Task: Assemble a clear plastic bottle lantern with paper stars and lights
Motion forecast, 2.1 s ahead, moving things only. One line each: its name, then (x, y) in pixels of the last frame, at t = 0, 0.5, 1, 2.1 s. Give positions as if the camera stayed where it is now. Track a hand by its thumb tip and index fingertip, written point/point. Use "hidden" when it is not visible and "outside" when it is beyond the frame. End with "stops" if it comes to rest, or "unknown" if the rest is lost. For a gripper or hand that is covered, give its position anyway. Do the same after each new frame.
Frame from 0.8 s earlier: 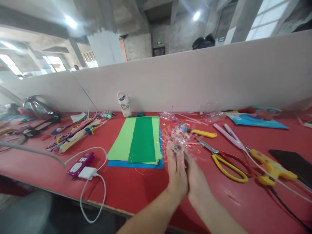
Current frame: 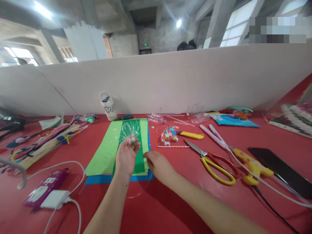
clear cut plastic bottle lantern: (131, 135) (136, 139) (143, 139) (158, 117)
string lights with white battery box: hidden hidden (165, 143) (204, 113)
left hand: (130, 139)/(133, 137) (139, 142)/(142, 140) (144, 144)/(148, 143) (157, 123)/(164, 124)
right hand: (147, 160)/(143, 158) (163, 146)/(164, 141) (162, 143)/(162, 138) (196, 115)/(194, 111)

